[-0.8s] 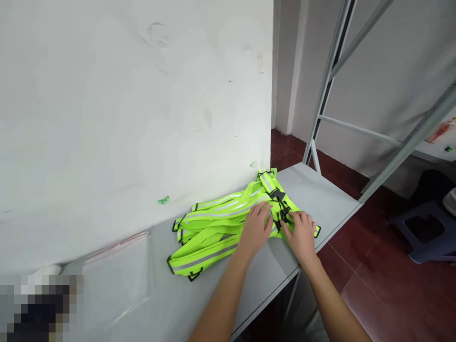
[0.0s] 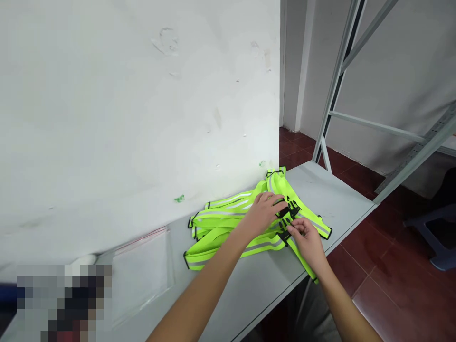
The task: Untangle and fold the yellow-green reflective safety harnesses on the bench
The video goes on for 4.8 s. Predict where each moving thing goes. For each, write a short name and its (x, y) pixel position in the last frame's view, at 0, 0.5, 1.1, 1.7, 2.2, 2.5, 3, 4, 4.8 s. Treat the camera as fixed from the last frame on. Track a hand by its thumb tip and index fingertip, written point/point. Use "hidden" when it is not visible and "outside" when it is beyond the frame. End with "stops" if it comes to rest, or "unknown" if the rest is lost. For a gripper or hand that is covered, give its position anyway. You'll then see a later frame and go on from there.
yellow-green reflective safety harness: (265, 242) (269, 258) (275, 262) (271, 262) (249, 270) (228, 267) (230, 270) (213, 240) (219, 213)
left hand: (275, 214)/(285, 207) (279, 232)/(289, 223) (289, 245)/(293, 229) (284, 250)/(282, 235) (249, 267)/(249, 234) (211, 230)/(216, 245) (220, 238)/(194, 260) (57, 267)/(14, 260) (124, 164)/(103, 160)
right hand: (288, 226)/(292, 226) (292, 237)/(298, 239) (296, 234)/(302, 236) (284, 233)/(291, 226) (238, 245)/(247, 226) (231, 240)/(236, 224) (246, 267)/(247, 244) (290, 190)/(291, 178) (260, 144)/(266, 138)

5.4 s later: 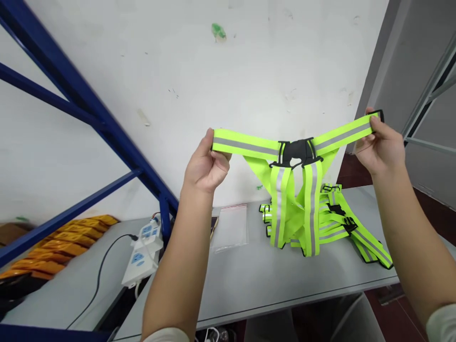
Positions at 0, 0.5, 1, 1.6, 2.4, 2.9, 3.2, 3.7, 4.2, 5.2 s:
yellow-green reflective safety harness: (296, 185) (296, 215) (299, 220) (296, 230) (289, 231) (292, 236) (291, 233) (288, 231) (290, 226) (286, 213)
left hand: (211, 128)/(216, 130) (260, 184)/(250, 181) (244, 192)/(241, 198) (256, 203)/(251, 209) (248, 207)/(247, 213) (259, 207)/(258, 210) (262, 209)/(263, 210) (268, 208)/(270, 205) (280, 197)/(280, 189) (275, 197)/(277, 190)
right hand: (370, 118)/(367, 113) (316, 173)/(317, 172) (333, 173)/(329, 175) (315, 185)/(318, 182) (289, 189)/(285, 189) (282, 198)/(282, 194) (285, 196)/(288, 194) (284, 203)/(285, 196) (286, 197)/(283, 193) (283, 193)/(280, 182)

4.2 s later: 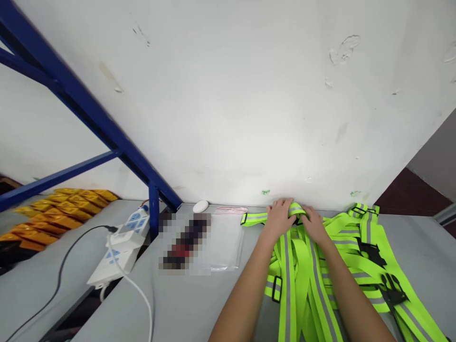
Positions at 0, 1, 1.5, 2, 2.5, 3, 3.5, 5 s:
yellow-green reflective safety harness: (299, 258) (297, 249) (310, 263) (314, 307) (292, 322) (282, 301) (297, 306) (297, 289)
left hand: (293, 214)/(295, 202) (286, 217)/(290, 207) (303, 228)/(307, 214) (292, 272)/(290, 245) (281, 281)/(275, 279) (252, 264)/(250, 254) (264, 278)/(265, 279) (306, 300)/(304, 288)
right hand: (301, 214)/(297, 207) (299, 219)/(297, 198) (312, 225)/(314, 220) (320, 288)/(312, 276) (287, 284)/(291, 276) (277, 261)/(277, 246) (297, 263)/(292, 248) (286, 287)/(278, 258)

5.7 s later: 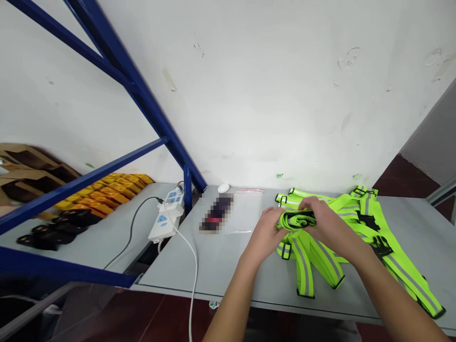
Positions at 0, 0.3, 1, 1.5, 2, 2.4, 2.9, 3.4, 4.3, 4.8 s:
yellow-green reflective safety harness: (303, 237) (301, 240) (298, 240) (299, 247) (299, 233) (297, 231) (302, 232) (306, 232) (311, 235) (315, 243)
left hand: (293, 224)/(293, 221) (292, 229)/(291, 216) (284, 224)/(286, 222) (290, 229)/(297, 213) (290, 229)/(285, 219) (288, 224)/(280, 219) (299, 227)/(285, 220) (307, 236)/(304, 217) (307, 223)/(305, 226) (299, 230)/(302, 219)
right hand: (304, 222)/(297, 210) (303, 220)/(296, 224) (296, 225)/(289, 223) (297, 225)/(286, 231) (307, 237)/(303, 204) (304, 263)/(307, 199) (312, 211)/(309, 204) (306, 206)/(306, 201) (315, 204)/(308, 198) (302, 221)/(299, 210)

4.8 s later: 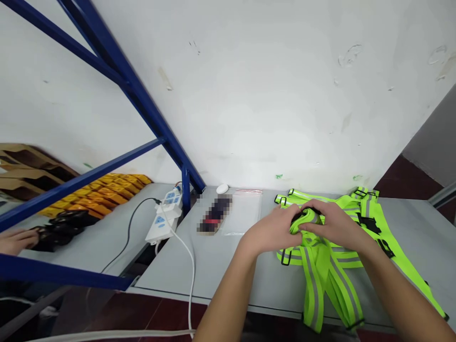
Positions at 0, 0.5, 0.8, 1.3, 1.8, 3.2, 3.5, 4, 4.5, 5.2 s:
yellow-green reflective safety harness: (315, 249) (301, 241) (299, 236) (298, 215) (310, 224) (318, 225) (318, 228) (325, 230) stops
left hand: (298, 235)/(301, 224) (302, 214)/(304, 203) (303, 210)/(297, 181) (279, 217)/(275, 199) (257, 223)/(252, 224) (271, 216)/(269, 207) (258, 221)/(253, 209) (272, 234)/(266, 217) (294, 247)/(284, 215) (296, 241)/(283, 217)
right hand: (301, 225)/(298, 214) (308, 213)/(307, 203) (307, 211)/(300, 209) (321, 194)/(318, 192) (351, 209)/(346, 205) (362, 217)/(357, 212) (367, 219)/(362, 215) (367, 219)/(365, 215) (366, 222)/(365, 219) (365, 222)/(369, 216)

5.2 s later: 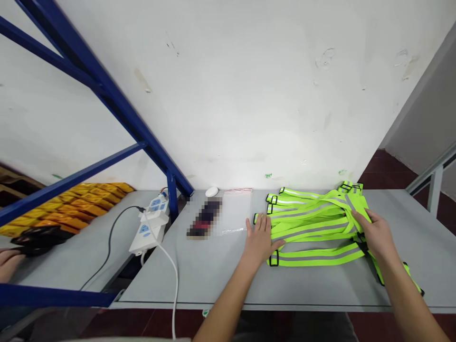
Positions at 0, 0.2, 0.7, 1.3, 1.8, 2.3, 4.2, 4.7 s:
yellow-green reflective safety harness: (317, 223) (310, 221) (313, 219) (302, 221) (308, 224) (307, 228) (316, 232) (316, 225)
left hand: (287, 237)/(274, 215) (321, 240)/(326, 241) (290, 206)/(303, 198) (246, 207)/(249, 197) (243, 221)/(258, 211) (258, 213)/(263, 205) (323, 248)/(297, 204) (328, 239)/(340, 223)
right hand: (350, 213)/(353, 207) (345, 205)/(345, 202) (356, 218)/(352, 211) (351, 227)/(357, 223) (347, 215)/(345, 213) (346, 225)/(344, 219) unknown

